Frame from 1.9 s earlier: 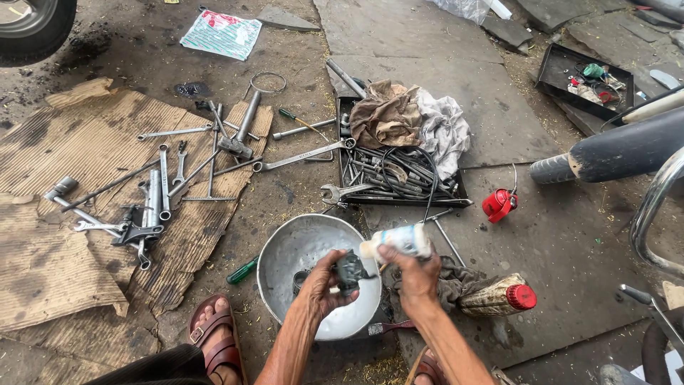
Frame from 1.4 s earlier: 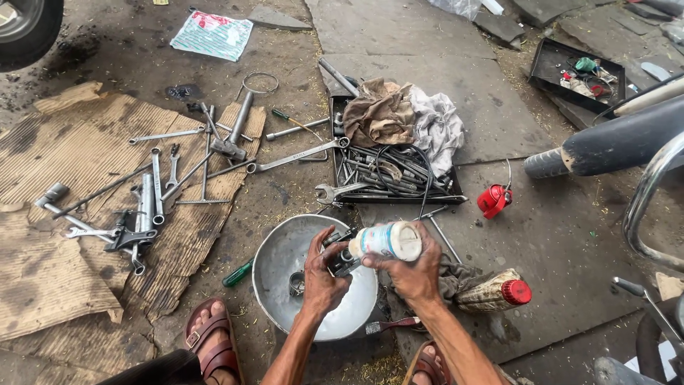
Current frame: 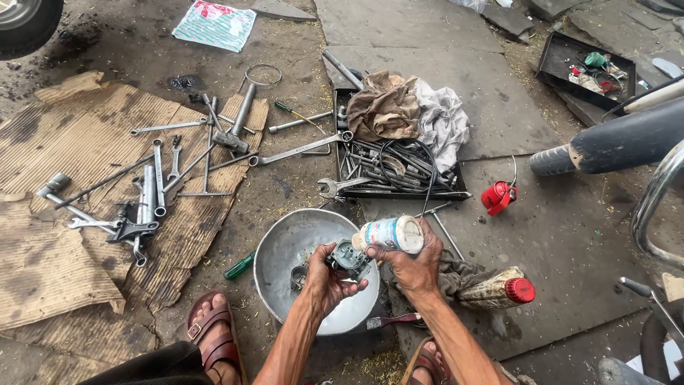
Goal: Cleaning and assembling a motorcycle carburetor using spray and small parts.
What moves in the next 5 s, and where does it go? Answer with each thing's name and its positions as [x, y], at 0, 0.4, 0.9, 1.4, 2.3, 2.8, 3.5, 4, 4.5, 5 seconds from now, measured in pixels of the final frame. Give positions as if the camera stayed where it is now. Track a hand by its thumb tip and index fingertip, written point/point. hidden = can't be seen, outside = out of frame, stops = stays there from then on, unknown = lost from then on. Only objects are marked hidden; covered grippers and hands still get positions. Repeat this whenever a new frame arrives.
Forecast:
grey metal carburetor body: [347, 259] [343, 257] [334, 253] [348, 260] [335, 247] [339, 244] [340, 245] [346, 253] stops
white plastic bottle with blue label: [390, 235] [392, 233] [396, 230] [395, 236] [396, 237] [389, 240] [400, 229] [391, 240] [391, 239] [410, 223]
left hand: [330, 245]/[356, 258] [326, 245]/[349, 254] [314, 232]/[346, 246] [356, 272]/[355, 245] [317, 233]/[343, 240] [323, 228]/[354, 239] [325, 227]/[350, 235] [335, 228]/[346, 236] [340, 231]/[351, 237] [351, 233]/[346, 238]
right hand: [369, 249]/[390, 229] [371, 249]/[389, 225] [373, 241]/[393, 223] [370, 254]/[394, 227] [370, 258]/[395, 224] [363, 260]/[387, 230] [377, 238]/[398, 220] [367, 257]/[390, 232] [370, 253]/[393, 233] [403, 223]/[403, 225]

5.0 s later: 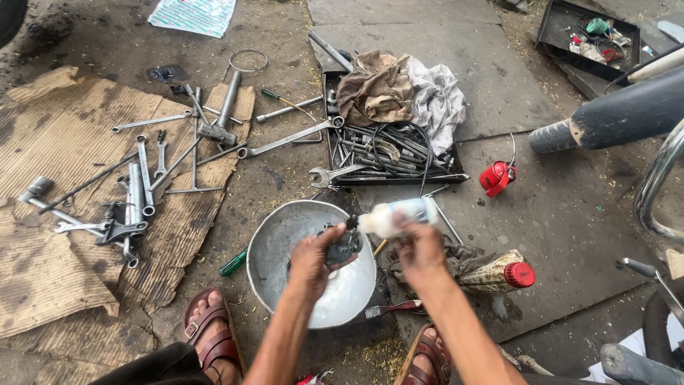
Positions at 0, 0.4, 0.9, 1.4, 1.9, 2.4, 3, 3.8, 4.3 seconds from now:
grey metal carburetor body: [342, 245] [320, 236] [311, 247] [324, 250] [323, 255] [309, 254] [323, 252] [310, 262] [311, 241]
white plastic bottle with blue label: [401, 216] [415, 231] [417, 225] [412, 206] [386, 204] [420, 231] [429, 238] stops
left hand: [341, 228]/[337, 232] [330, 241]/[309, 236] [302, 225]/[309, 234] [346, 265]/[325, 233] [324, 256]/[311, 231] [298, 230]/[307, 237] [312, 223]/[328, 230] [311, 222]/[326, 243] [328, 243]/[318, 221]
right hand: [394, 215]/[396, 216] [416, 236]/[434, 220] [414, 233]/[424, 218] [403, 219]/[401, 207] [382, 200]/[378, 204] [413, 234]/[426, 217] [349, 237]/[350, 240] [353, 302]/[340, 266] [326, 291]/[311, 260]

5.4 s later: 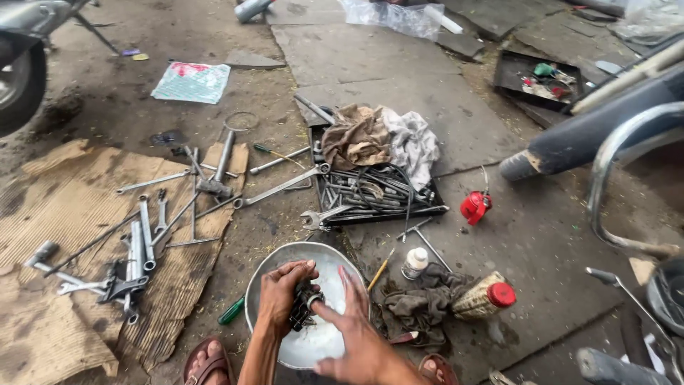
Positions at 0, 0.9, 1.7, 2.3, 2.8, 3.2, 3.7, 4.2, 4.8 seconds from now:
grey metal carburetor body: [305, 303] [302, 285] [311, 288] [313, 291] [303, 282] [307, 284] [306, 288] [314, 276] [311, 291]
left hand: [309, 264]/[313, 264] [323, 274]/[313, 268] [314, 269]/[310, 262] [277, 265]/[292, 260] [316, 273]/[308, 267] [324, 277]/[315, 259] [320, 273]/[315, 269] [291, 283]/[298, 251] [323, 281]/[320, 274]
right hand: [314, 367]/[309, 303] [330, 351]/[316, 309] [300, 352]/[310, 304] [318, 333]/[332, 282] [329, 347]/[319, 309] [320, 345]/[315, 307] [328, 342]/[315, 305] [316, 332]/[318, 288] [345, 343]/[327, 313]

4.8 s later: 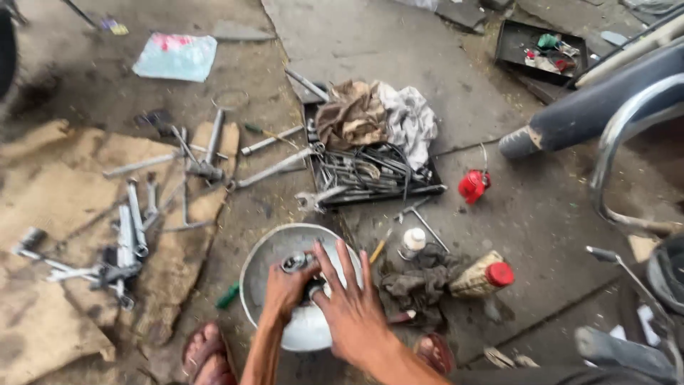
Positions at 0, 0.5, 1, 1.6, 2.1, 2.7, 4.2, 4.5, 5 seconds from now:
grey metal carburetor body: [306, 275] [313, 273] [311, 297] [301, 268] [302, 276] [306, 279] [312, 280] [312, 288] [310, 262]
left hand: [318, 264]/[315, 256] [309, 253]/[312, 243] [313, 259]/[321, 269] [311, 256]/[297, 247] [308, 258]/[301, 245] [310, 261]/[313, 260] [314, 250]/[312, 249] [316, 255]/[318, 259] [317, 254]/[309, 240]
right hand: [341, 327]/[323, 297] [296, 345]/[311, 287] [327, 333]/[318, 298] [327, 328]/[314, 287] [315, 330]/[312, 291] [338, 319]/[319, 293] [323, 347]/[315, 290] [347, 325]/[326, 300] [312, 347]/[314, 284]

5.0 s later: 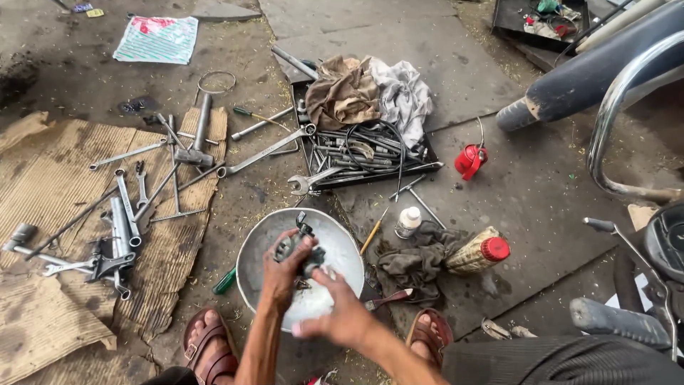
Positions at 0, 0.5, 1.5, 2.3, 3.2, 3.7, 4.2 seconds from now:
grey metal carburetor body: [301, 250] [294, 264] [308, 266] [288, 254] [302, 258] [306, 267] [306, 263]
white plastic bottle with blue label: [407, 222] [407, 222] [407, 222] [407, 222] [397, 180] [338, 250] [335, 261]
left hand: [308, 242]/[301, 228] [286, 229]/[300, 242] [298, 241]/[314, 253] [275, 226]/[290, 238] [303, 249]/[309, 261] [328, 282]/[313, 251] [320, 265]/[309, 254]
right hand: [304, 335]/[306, 272] [336, 314]/[311, 282] [324, 275]/[317, 258] [292, 330]/[295, 276] [408, 188]/[406, 193] [322, 261]/[337, 227] [329, 273]/[338, 246]

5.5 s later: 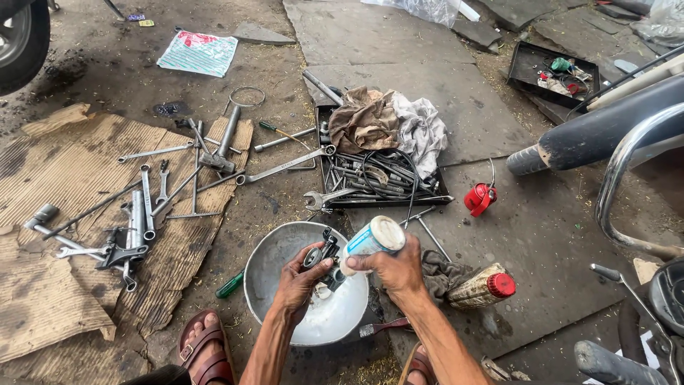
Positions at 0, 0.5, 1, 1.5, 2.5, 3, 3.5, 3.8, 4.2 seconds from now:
left hand: [329, 264]/[325, 244] [318, 260]/[316, 246] [302, 248]/[330, 263] [300, 247]/[319, 256] [298, 246]/[343, 260] [297, 246]/[343, 260] [295, 246]/[343, 258] [311, 246]/[335, 251] [340, 275]/[333, 244]
right hand: [352, 265]/[361, 243] [345, 260]/[360, 231] [336, 262]/[354, 231] [345, 260]/[364, 229] [347, 261]/[357, 241] [347, 261]/[358, 244] [352, 261]/[361, 244] [357, 253]/[369, 239] [351, 251]/[360, 230]

